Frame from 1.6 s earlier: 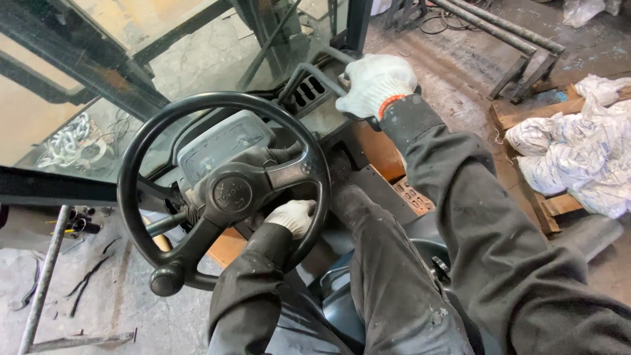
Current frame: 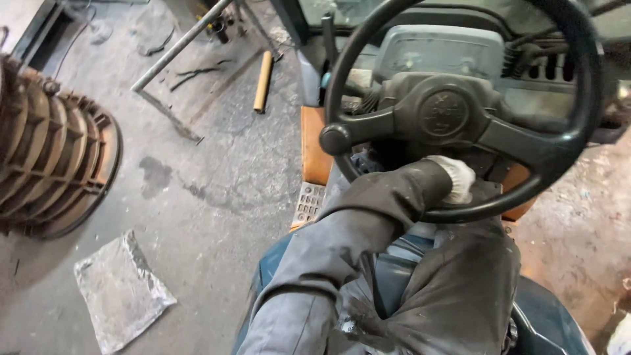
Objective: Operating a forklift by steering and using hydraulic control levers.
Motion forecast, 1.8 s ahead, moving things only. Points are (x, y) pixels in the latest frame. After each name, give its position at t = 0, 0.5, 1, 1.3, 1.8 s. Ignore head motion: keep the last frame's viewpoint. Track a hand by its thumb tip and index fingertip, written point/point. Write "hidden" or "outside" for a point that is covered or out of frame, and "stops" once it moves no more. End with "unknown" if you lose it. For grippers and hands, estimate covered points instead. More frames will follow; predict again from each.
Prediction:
left hand: (465, 198)/(458, 188) (458, 201)/(455, 186) (447, 168)/(458, 145) (361, 65)/(340, 18) (368, 58)/(349, 56)

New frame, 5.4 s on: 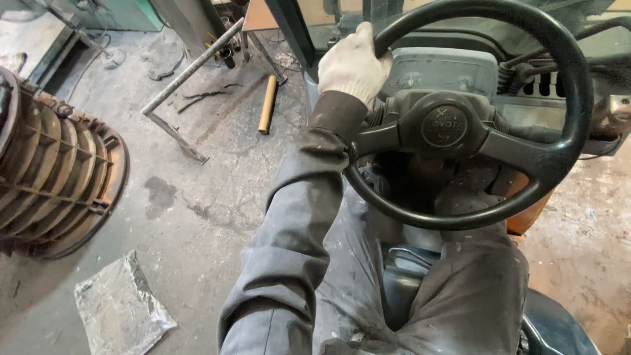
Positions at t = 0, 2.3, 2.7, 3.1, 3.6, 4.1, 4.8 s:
black hydraulic control lever: hidden outside (622, 85) stops
left hand: (387, 48)/(367, 38) (369, 59)/(355, 47) (376, 56)/(359, 45) (380, 51)/(356, 48) (367, 58)/(349, 52) (370, 52)/(349, 48) (373, 50)/(355, 45)

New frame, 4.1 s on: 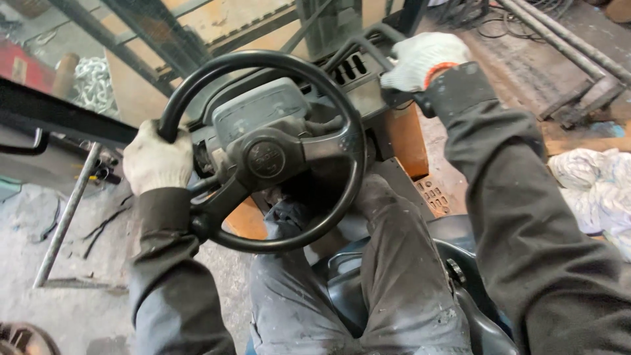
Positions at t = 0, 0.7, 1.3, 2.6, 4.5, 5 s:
black hydraulic control lever: (397, 37) (397, 35) (396, 36) (414, 26) (403, 26) (397, 30)
left hand: (181, 127)/(163, 133) (181, 125)/(164, 128) (177, 123)/(164, 125) (177, 124)/(165, 126) (174, 121)/(158, 120) (171, 119)/(156, 120)
right hand: (388, 81)/(401, 67) (385, 78)/(404, 58) (383, 79)/(403, 57) (402, 72)/(409, 60) (398, 64)/(405, 57) (385, 76)/(404, 59)

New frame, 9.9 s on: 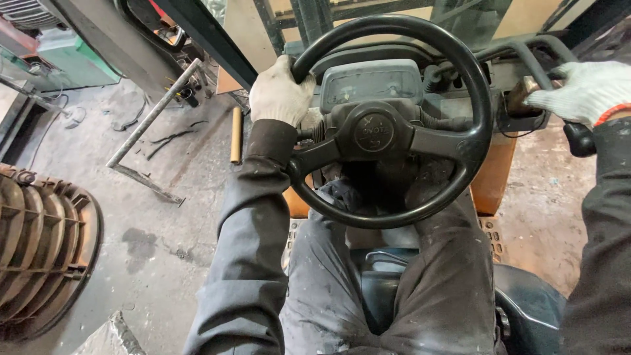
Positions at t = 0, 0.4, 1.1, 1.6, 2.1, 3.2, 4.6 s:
left hand: (310, 76)/(295, 71) (313, 72)/(296, 68) (300, 76)/(284, 74) (300, 77)/(284, 72) (301, 73)/(281, 72) (306, 68)/(290, 66) (305, 69)/(288, 68)
right hand: (525, 100)/(551, 93) (529, 98)/(562, 77) (526, 91)/(545, 85) (529, 96)/(547, 88) (524, 97)/(543, 87) (523, 96)/(554, 86) (519, 99)/(550, 83)

